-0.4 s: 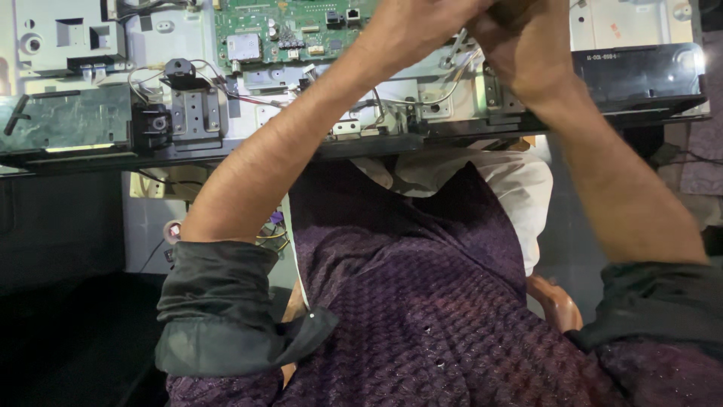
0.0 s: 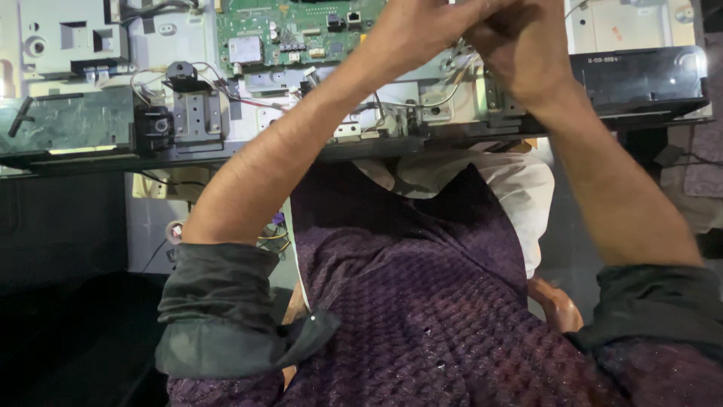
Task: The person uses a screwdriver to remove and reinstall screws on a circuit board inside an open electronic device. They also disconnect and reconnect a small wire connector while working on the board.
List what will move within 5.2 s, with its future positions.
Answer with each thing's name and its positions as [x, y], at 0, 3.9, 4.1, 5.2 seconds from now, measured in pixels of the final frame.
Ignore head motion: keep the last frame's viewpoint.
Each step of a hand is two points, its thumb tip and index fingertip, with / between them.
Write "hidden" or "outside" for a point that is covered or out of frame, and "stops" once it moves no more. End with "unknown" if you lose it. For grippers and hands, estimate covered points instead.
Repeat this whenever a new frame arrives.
left hand: outside/[481, 2] outside outside outside/[314, 9]
right hand: [465, 23]/[461, 25] outside outside outside

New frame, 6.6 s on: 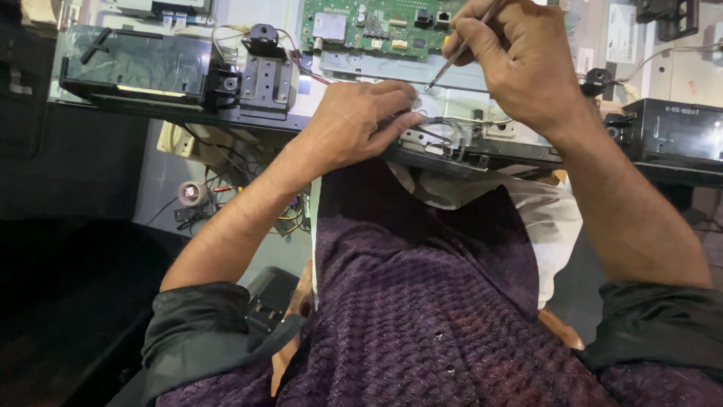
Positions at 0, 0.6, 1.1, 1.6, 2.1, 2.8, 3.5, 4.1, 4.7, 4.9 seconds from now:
orange-handled screwdriver: [474, 28] [468, 22] [468, 30] [456, 35] [471, 35] [487, 23] [469, 25] [597, 48] [529, 119] [526, 116]
black plastic trim strip: [427, 161] [427, 162] [429, 165] [428, 167] [431, 168] [421, 163] [419, 161] [433, 164] [426, 148] [427, 146]
left hand: [418, 117]/[408, 110] [418, 119]/[409, 109] [415, 123]/[409, 111] [415, 123]/[408, 113] [414, 123]/[408, 110] [366, 76]/[380, 65] [362, 156]/[360, 132] [371, 146]/[374, 140] [367, 136]/[366, 130] [367, 134]/[362, 130]
right hand: [467, 23]/[460, 37] [440, 42]/[444, 46] [440, 36]/[439, 48] [435, 38]/[431, 46] [447, 43]/[439, 46] [454, 39]/[436, 40] [449, 32]/[435, 50] [562, 78]/[541, 92] [493, 155]/[497, 144] [492, 154]/[500, 137]

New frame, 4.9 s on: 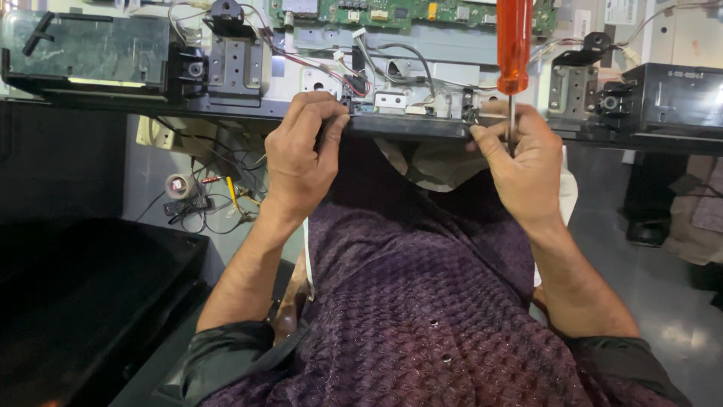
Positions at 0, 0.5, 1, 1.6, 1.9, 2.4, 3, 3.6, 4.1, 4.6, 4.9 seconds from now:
orange-handled screwdriver: [512, 88] [494, 90] [493, 90] outside outside outside outside outside outside outside outside
black plastic trim strip: [408, 127] [405, 125] [408, 123] [392, 129] stops
small metal screw: hidden hidden hidden hidden hidden [303, 50] [305, 30] [309, 40] [295, 38] [301, 14] [314, 6]
left hand: [342, 117]/[336, 113] [341, 115]/[338, 104] [338, 114]/[335, 96] [269, 63]/[274, 31] [284, 77]/[275, 22] [287, 42]/[303, 6] [288, 33]/[314, 7] [289, 37]/[317, 12] [288, 37]/[320, 15] [264, 31]/outside [289, 53]/outside
right hand: [478, 131]/[486, 113] [477, 130]/[479, 110] [480, 131]/[479, 109] [503, 18]/[491, 36] outside outside outside outside outside outside outside

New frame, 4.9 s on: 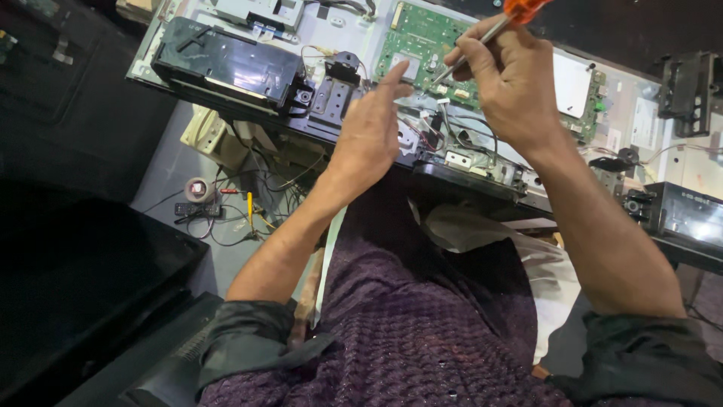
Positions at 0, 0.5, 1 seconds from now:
orange-handled screwdriver: [511, 17] [491, 17] [469, 19]
small metal screw: [434, 85] [426, 91] [418, 101]
right hand: [467, 41]/[461, 44] [455, 41]/[449, 46] [440, 46]/[447, 55]

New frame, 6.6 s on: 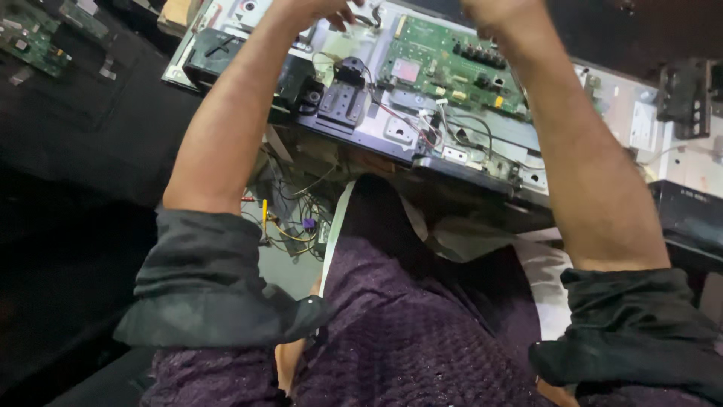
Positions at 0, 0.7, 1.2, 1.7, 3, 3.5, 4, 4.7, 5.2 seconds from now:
orange-handled screwdriver: hidden [431, 13] [431, 14] [430, 16] [523, 54] [499, 95] [495, 95] [490, 97] [489, 97]
grey wire with small white connector: [442, 104] [442, 104] [442, 104] [442, 104] [442, 104] [440, 96] [452, 106] stops
right hand: [451, 1]/[460, 7] [405, 24]/[414, 29] [405, 26]/[411, 31] [404, 25]/[412, 28] [457, 8]/[466, 16] [475, 100]/[471, 94] [473, 105]/[466, 98] [464, 102]/[466, 99] [462, 101]/[471, 101]

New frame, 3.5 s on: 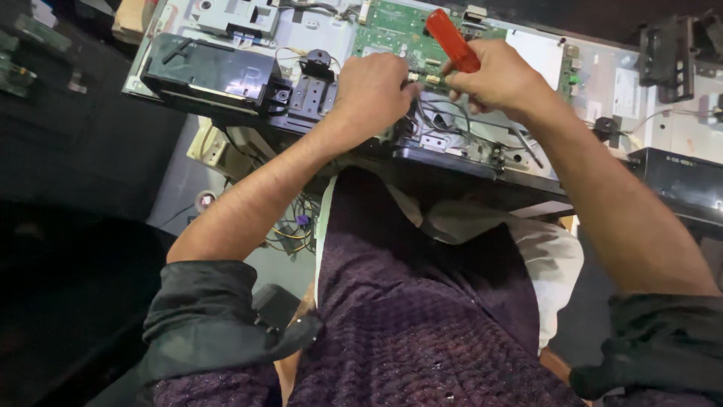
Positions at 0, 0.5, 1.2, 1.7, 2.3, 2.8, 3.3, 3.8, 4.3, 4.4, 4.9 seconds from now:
orange-handled screwdriver: [474, 72] [470, 73] [465, 75] [465, 76] [465, 75] [465, 78] stops
grey wire with small white connector: [413, 79] [427, 88] [432, 87] [429, 85] stops
left hand: [420, 88]/[396, 88] [431, 104]/[408, 98] [429, 99]/[423, 92] [434, 97]/[416, 94] [430, 91]/[416, 95] [433, 95]/[417, 96] [429, 91]/[417, 93] [426, 92]/[415, 92] stops
right hand: [451, 80]/[446, 74] [448, 85]/[441, 78] [439, 83]/[441, 79] [437, 82]/[446, 81] [439, 83]/[446, 81] [439, 86]/[443, 80] [442, 87]/[442, 80] [441, 86]/[440, 79] stops

